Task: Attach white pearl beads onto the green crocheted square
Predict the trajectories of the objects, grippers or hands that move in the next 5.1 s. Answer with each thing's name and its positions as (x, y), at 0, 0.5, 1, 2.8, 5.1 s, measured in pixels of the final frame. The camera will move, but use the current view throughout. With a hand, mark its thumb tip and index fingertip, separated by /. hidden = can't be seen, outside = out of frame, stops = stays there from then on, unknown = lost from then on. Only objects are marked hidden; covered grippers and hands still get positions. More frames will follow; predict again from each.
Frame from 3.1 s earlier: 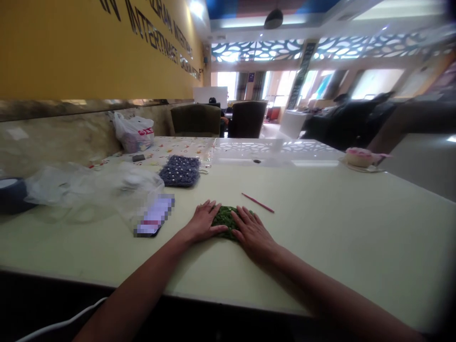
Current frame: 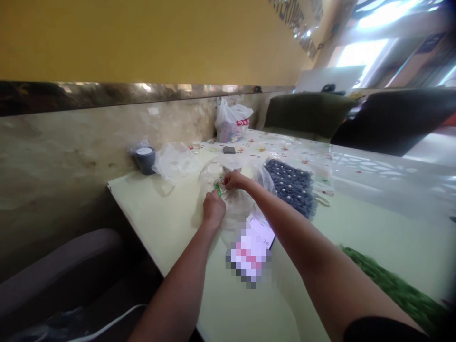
handful of white pearl beads: hidden hidden hidden (220, 192) (211, 196)
left hand: (218, 196)/(219, 192) (217, 196)/(215, 190) (215, 195)/(212, 192) (215, 187)/(221, 186) (197, 189)/(209, 182)

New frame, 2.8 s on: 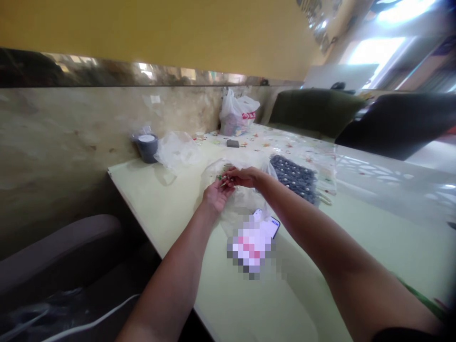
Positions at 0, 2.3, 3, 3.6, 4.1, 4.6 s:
handful of white pearl beads: (224, 184) (214, 188) stops
left hand: (219, 179)/(225, 178) (200, 180)/(214, 174) (204, 181)/(212, 177) stops
right hand: (222, 176)/(222, 178) (218, 175)/(218, 175) (228, 181)/(227, 181) (228, 178)/(226, 179) (233, 178)/(234, 175) (226, 175)/(226, 174)

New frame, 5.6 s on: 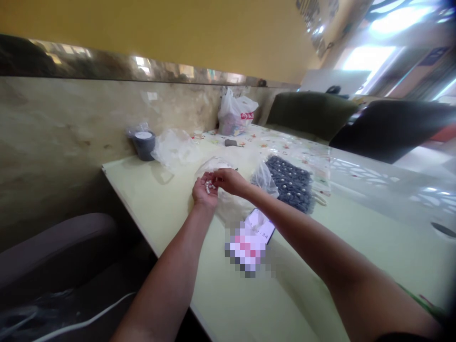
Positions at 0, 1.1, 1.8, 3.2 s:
green lighter: hidden (224, 170) (349, 302) outside
handful of white pearl beads: (209, 186) (211, 184) (229, 192) hidden
left hand: (200, 178)/(206, 173) (207, 177)/(209, 172) (230, 181)/(233, 176) outside
right hand: (216, 183)/(211, 183) (224, 176)/(227, 175) (372, 330)/(357, 303) outside

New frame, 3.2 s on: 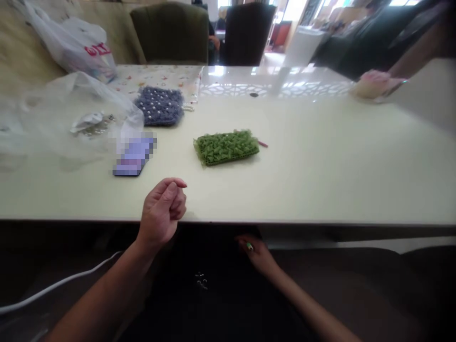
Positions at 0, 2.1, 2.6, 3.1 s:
green lighter: (249, 247) (297, 297) hidden hidden
left hand: (178, 183)/(183, 185) (140, 307)/(147, 292) (143, 299)/(148, 293) outside
right hand: (240, 239)/(234, 242) (298, 291)/(294, 271) (297, 294)/(294, 276) outside/(310, 328)

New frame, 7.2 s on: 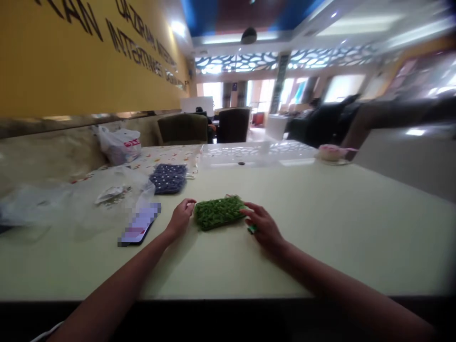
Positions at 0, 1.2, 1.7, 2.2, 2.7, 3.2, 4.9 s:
green crocheted square: (219, 212) (211, 216) (211, 216) (211, 216) (213, 224) (211, 223) (224, 210)
green lighter: (252, 229) hidden hidden (249, 215) (228, 252) (235, 234) (238, 251)
left hand: (195, 203)/(198, 202) (197, 192)/(203, 176) unknown

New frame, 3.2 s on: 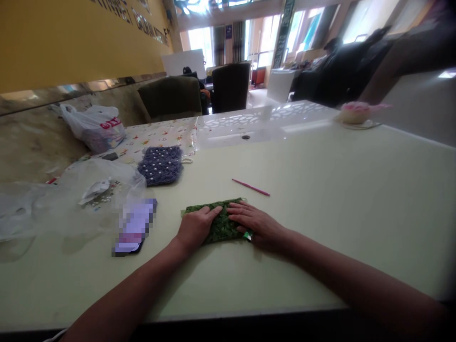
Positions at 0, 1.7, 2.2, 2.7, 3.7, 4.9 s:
green crocheted square: (217, 221) (232, 207) (232, 207) (229, 206) (195, 217) (195, 217)
green lighter: (248, 235) (264, 281) hidden hidden (241, 210) (221, 220)
handful of white pearl beads: hidden hidden hidden hidden (198, 217) (207, 224)
left hand: (212, 217)/(220, 206) (194, 195)/(200, 194) (195, 197)/(201, 196) (201, 200)/(204, 192) (198, 200)/(209, 199) (213, 213)/(218, 201)
right hand: (239, 228)/(226, 221) (243, 249)/(222, 249) unknown

